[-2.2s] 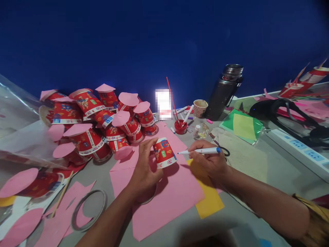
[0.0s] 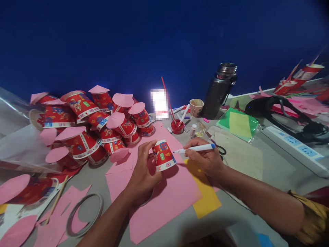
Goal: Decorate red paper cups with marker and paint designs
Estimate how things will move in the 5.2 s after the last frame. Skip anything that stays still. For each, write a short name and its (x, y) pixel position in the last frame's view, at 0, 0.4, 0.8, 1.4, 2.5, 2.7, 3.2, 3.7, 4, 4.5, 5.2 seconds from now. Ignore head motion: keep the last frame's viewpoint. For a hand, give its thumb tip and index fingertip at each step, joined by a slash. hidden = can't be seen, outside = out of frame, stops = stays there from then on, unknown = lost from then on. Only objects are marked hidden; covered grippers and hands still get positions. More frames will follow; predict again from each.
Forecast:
red printed paper cup: (163, 156) (164, 156) (166, 158) (169, 163) (165, 158) (164, 159) stops
white marker with blue end: (196, 149) (193, 151) (186, 151) (180, 151) (196, 163) (195, 163) stops
left hand: (159, 169)/(158, 142) (161, 168)/(153, 139) (163, 169)/(159, 143) (168, 175)/(166, 147) (166, 172)/(161, 146) (169, 172)/(161, 147) (167, 173)/(162, 148) stops
right hand: (184, 150)/(184, 151) (182, 155)/(178, 147) (176, 175)/(173, 146) (177, 182)/(170, 143) (182, 166)/(183, 168) (181, 168)/(183, 171) stops

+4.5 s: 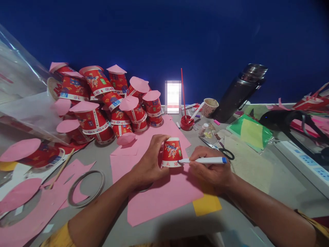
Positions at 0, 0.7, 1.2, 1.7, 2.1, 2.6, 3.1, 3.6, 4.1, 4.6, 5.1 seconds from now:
left hand: (170, 166)/(173, 140) (169, 166)/(173, 140) (169, 166)/(173, 141) (173, 167)/(173, 141) (173, 167)/(174, 141) (177, 168)/(173, 140) (176, 168)/(174, 140) (177, 167)/(174, 140) (175, 166)/(173, 139) (176, 165)/(173, 140) (173, 167)/(174, 140)

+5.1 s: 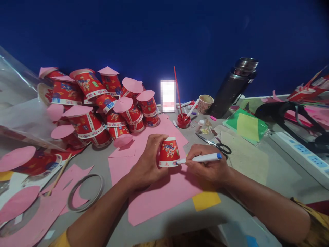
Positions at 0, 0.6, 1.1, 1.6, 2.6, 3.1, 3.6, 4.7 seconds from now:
white marker with blue end: (200, 158) (199, 159) (200, 157) (199, 159) (203, 156) (201, 157) (201, 156) (186, 144)
right hand: (185, 161)/(187, 165) (184, 162)/(185, 166) (185, 158)/(187, 163) (183, 161)/(185, 164) (187, 157)/(188, 161) (185, 159)/(186, 163) (186, 157)/(188, 162) (177, 175)/(177, 137)

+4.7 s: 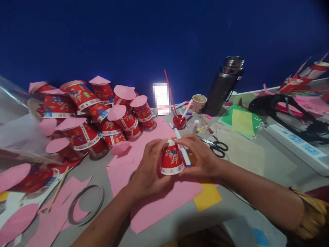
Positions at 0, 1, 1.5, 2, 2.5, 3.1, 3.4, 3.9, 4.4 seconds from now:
red printed paper cup: (172, 158) (164, 145) (161, 150) stops
white marker with blue end: (182, 146) (196, 142) (197, 143) (187, 147) (188, 150) stops
left hand: (170, 171)/(168, 140) (165, 159)/(156, 134) (158, 165)/(154, 136) (156, 164)/(156, 135) (156, 164)/(157, 134) stops
right hand: (176, 179)/(172, 141) (187, 154)/(183, 134) (188, 140)/(191, 149) (176, 147)/(180, 151) (175, 153)/(177, 155) stops

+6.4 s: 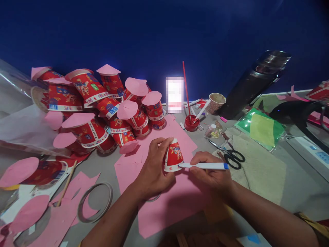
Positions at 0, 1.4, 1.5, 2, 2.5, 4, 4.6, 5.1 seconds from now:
left hand: (169, 170)/(174, 139) (170, 169)/(175, 139) (170, 169)/(175, 139) (169, 168)/(176, 139) (169, 168)/(176, 140) (170, 170)/(176, 139) (175, 167)/(175, 139) (180, 168)/(174, 139)
right hand: (189, 165)/(190, 166) (190, 166)/(191, 169) (190, 166)/(190, 170) (193, 161)/(194, 165) (193, 161)/(194, 165) (191, 164)/(191, 168) (195, 162)/(195, 165) (191, 169)/(192, 172)

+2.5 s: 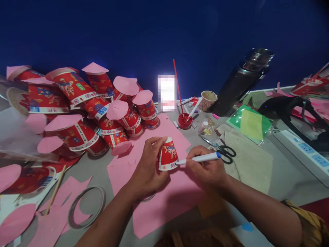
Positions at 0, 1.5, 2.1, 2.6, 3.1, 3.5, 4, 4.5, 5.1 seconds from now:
white marker with blue end: (199, 158) (198, 162) (201, 159) (199, 168) (199, 166) (197, 166) (197, 169) (197, 169) (199, 167)
left hand: (163, 168)/(168, 139) (164, 169)/(168, 139) (169, 166)/(167, 138) (174, 167)/(167, 138) stops
right hand: (186, 159)/(186, 163) (184, 162)/(184, 166) (188, 160)/(188, 163) (183, 168)/(184, 170) (183, 166)/(184, 169) (182, 166)/(183, 168) (181, 169)/(182, 172) (181, 171)/(182, 174) (184, 168)/(184, 172)

